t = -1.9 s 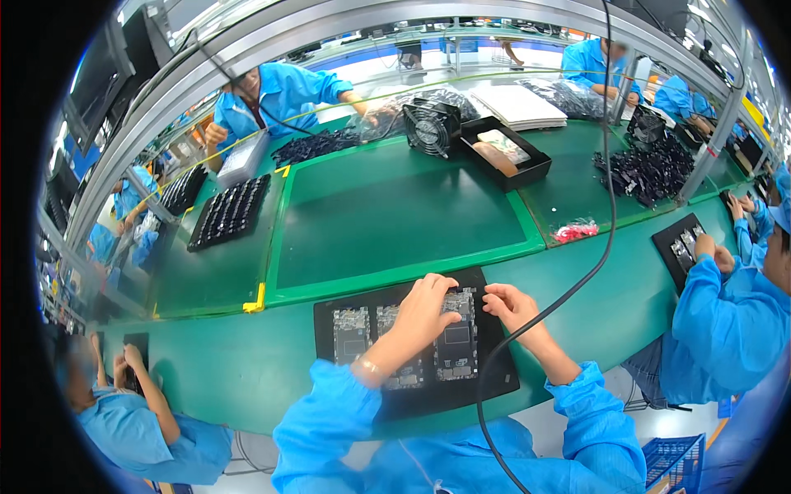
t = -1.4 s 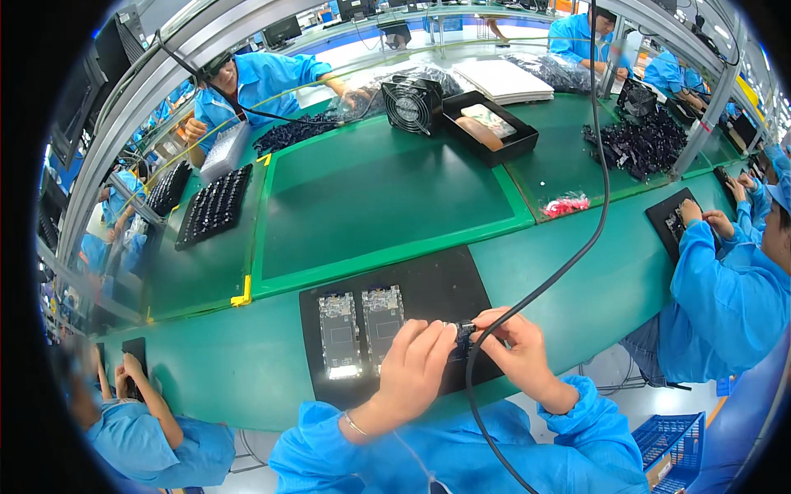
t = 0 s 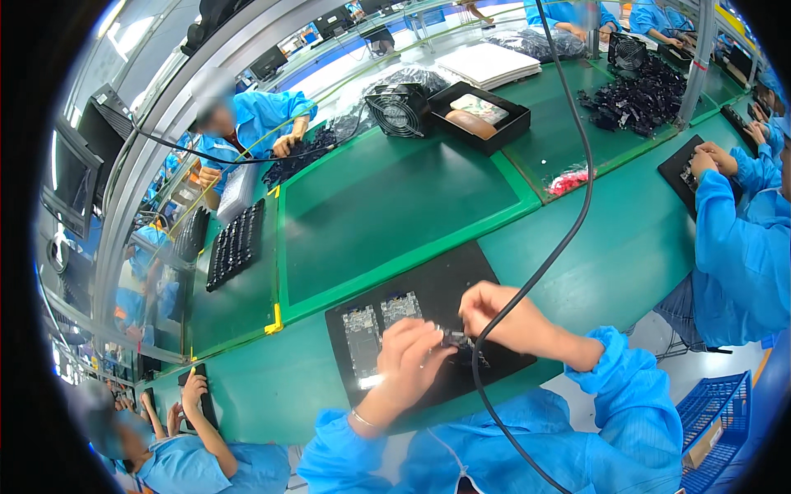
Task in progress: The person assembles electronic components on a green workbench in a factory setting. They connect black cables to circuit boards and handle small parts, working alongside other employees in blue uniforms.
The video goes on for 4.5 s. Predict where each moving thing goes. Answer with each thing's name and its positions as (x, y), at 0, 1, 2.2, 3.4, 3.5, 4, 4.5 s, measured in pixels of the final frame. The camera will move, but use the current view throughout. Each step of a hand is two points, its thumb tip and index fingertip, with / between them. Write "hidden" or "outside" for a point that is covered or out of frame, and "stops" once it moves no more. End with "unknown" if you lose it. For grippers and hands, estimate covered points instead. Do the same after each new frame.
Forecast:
black foam tray: (426, 327) (426, 327) (426, 327) (426, 327) (426, 327) (426, 327) (587, 252)
phone circuit board: (457, 343) (463, 315) stops
phone circuit board: (403, 321) (399, 355) (409, 341) stops
phone circuit board: (363, 346) (363, 346) (352, 355) (355, 354) (360, 354) (657, 214) (657, 214)
left hand: (450, 350)/(439, 332) (397, 348)/(381, 315) (376, 344)/(359, 309) (369, 345)/(352, 312) (373, 346)/(357, 309) (344, 384)/(333, 363) (571, 273)/(549, 255)
right hand: (468, 319)/(466, 312) (404, 312)/(406, 315) (401, 307)/(402, 309) (413, 298)/(412, 297) (462, 262)/(462, 261) (603, 181)/(593, 174) (601, 223)/(592, 206)

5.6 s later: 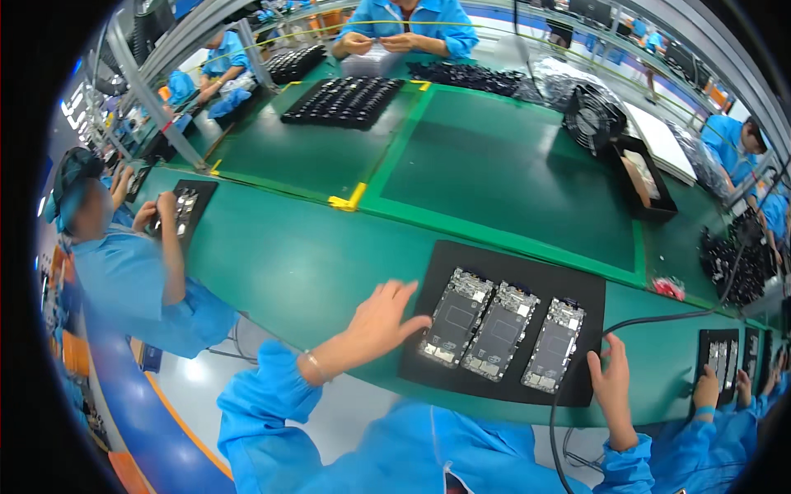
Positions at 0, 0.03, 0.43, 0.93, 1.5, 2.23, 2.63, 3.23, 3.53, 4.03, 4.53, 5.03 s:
phone circuit board: (456, 317) (456, 317) (465, 313) (490, 336) (492, 342) (479, 308) stops
phone circuit board: (499, 331) (499, 331) (499, 331) (499, 331) (499, 331) (507, 333) (528, 336) (535, 360) (536, 361) (540, 361) (544, 364) (550, 366)
left hand: (422, 316)/(414, 284) (437, 312)/(432, 273) (474, 297)/(481, 263) (477, 335)/(498, 318) (475, 344)/(495, 334) (516, 320)/(530, 278) (524, 334)/(540, 303) (513, 358)/(535, 350) (510, 358)/(532, 351) stops
right hand: (581, 360)/(599, 335) (589, 363)/(609, 337) (518, 315)/(524, 293) (507, 334)/(510, 321) (501, 342)/(511, 334) (565, 316)/(565, 306) (560, 320)/(557, 307) (535, 362)/(549, 353) (532, 361)/(545, 356) stops

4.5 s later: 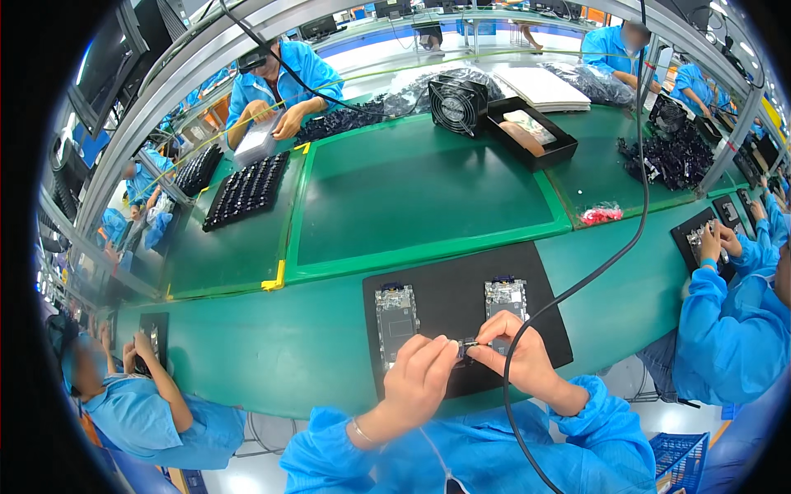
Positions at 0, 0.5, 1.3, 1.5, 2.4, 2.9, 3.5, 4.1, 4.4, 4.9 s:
phone circuit board: (462, 352) (464, 353) (468, 313) (468, 313) (468, 313) (468, 313) (468, 313) (448, 333) stops
phone circuit board: (508, 317) (508, 317) (512, 316) (517, 336) (520, 348) (518, 349) (500, 314) stops
left hand: (451, 357)/(454, 346) (451, 358)/(455, 347) (503, 318)/(508, 283) (503, 345)/(511, 320) (500, 355)/(515, 341) (490, 351)/(503, 335) (488, 297)/(476, 254) (432, 333)/(431, 293) unknown
right hand: (469, 352)/(479, 342) (470, 355)/(481, 339) (534, 293)/(528, 283) (537, 333)/(533, 320) (531, 348)/(539, 340) (530, 338)/(528, 331) (546, 279)/(544, 273) (453, 297)/(452, 296) (452, 301)/(451, 298) (465, 283)/(463, 285)

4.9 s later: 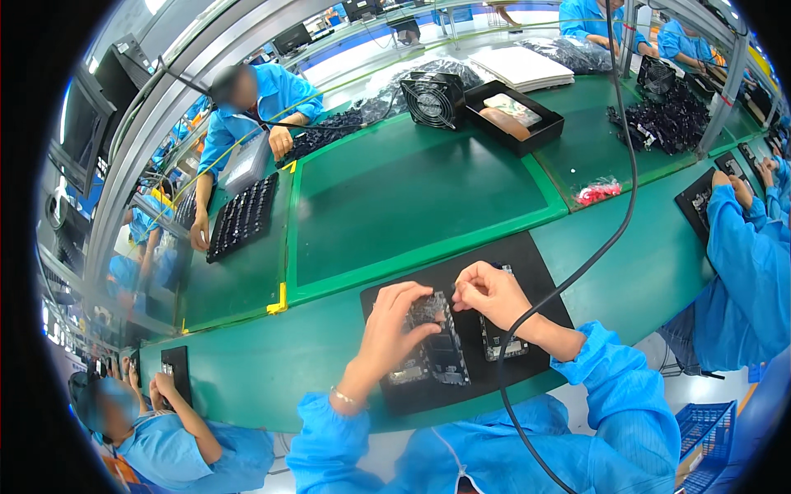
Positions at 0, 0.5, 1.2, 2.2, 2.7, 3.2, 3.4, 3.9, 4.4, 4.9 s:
black foam tray: (465, 322) (465, 322) (465, 322) (465, 322) (601, 272) (696, 237) stops
phone circuit board: (403, 350) (390, 349) (355, 375) (577, 310) (577, 310) (577, 310) (577, 310) (577, 310) hidden hidden
black foam tray: (174, 377) (174, 377) (174, 377) (174, 377) (174, 377) (174, 377) (289, 366) (414, 340) (450, 328) (450, 328)
phone circuit board: hidden hidden hidden (212, 382) (212, 382) (212, 382) (212, 382) (212, 382) (372, 366) (372, 371)
left hand: (436, 332)/(426, 291) (398, 332)/(387, 297) (391, 347)/(376, 313) (380, 370)/(358, 338) (575, 278)/(580, 276) (269, 327)/(257, 319) (232, 371)/(235, 376) (366, 374)/(353, 365) (420, 323)/(409, 295) (421, 352)/(409, 337)
right hand: (460, 285)/(459, 287) (437, 298)/(438, 301) (405, 317)/(404, 315) (619, 203)/(610, 194) (635, 221)/(632, 203) (522, 329)/(513, 309) (479, 341)/(468, 321) (536, 318)/(534, 290) (465, 371)/(452, 338) (441, 340)/(435, 327)

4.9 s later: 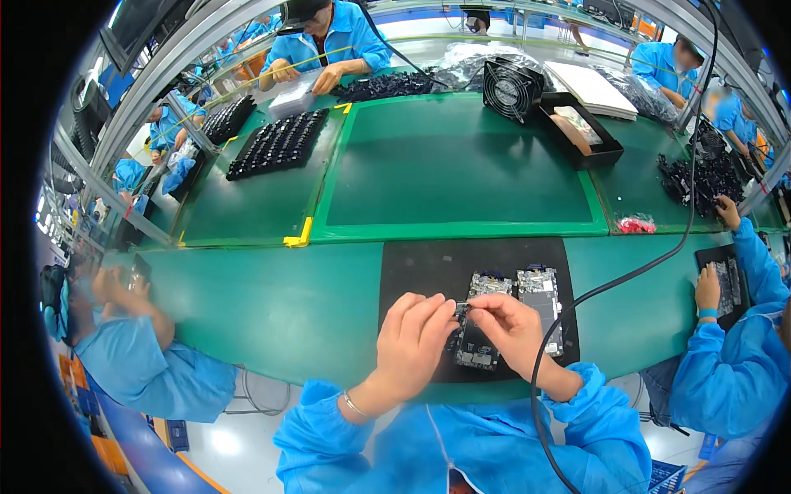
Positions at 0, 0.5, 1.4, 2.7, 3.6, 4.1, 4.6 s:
phone circuit board: (455, 324) (465, 334) (426, 310) (422, 303) stops
left hand: (450, 324)/(451, 304) (452, 337)/(459, 325) (434, 280)/(426, 246) (483, 326)/(492, 303) (481, 332)/(492, 315) stops
right hand: (474, 316)/(470, 302) (472, 331)/(477, 320) (534, 294)/(533, 285) (506, 314)/(515, 305) (507, 325)/(517, 315) stops

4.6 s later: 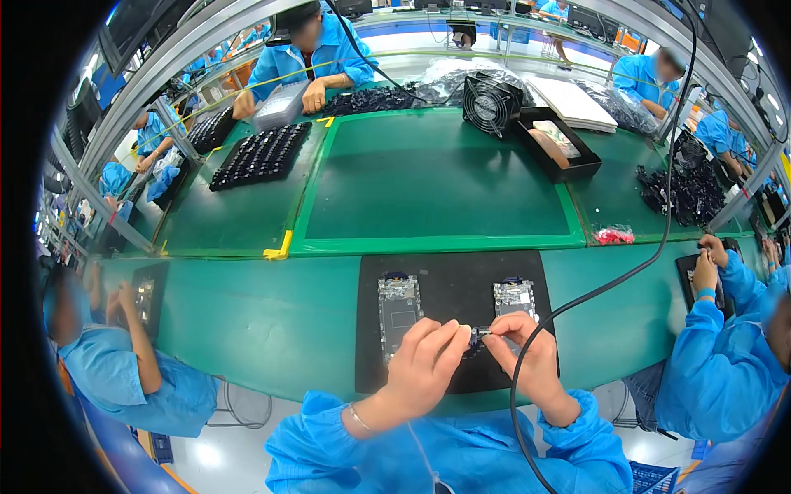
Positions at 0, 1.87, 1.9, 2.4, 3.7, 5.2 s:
phone circuit board: (472, 341) (473, 303) stops
phone circuit board: (517, 316) (512, 314) (515, 313) (532, 329) (522, 347) (515, 339)
left hand: (458, 346)/(466, 330) (507, 310)/(517, 276) (505, 312)/(516, 278) (510, 335)/(530, 311) (505, 346)/(523, 331) (502, 334)/(520, 313)
right hand: (484, 341)/(493, 331) (534, 285)/(529, 275) (532, 288)/(526, 279) (539, 323)/(542, 314) (534, 344)/(540, 335) (535, 322)/(532, 310)

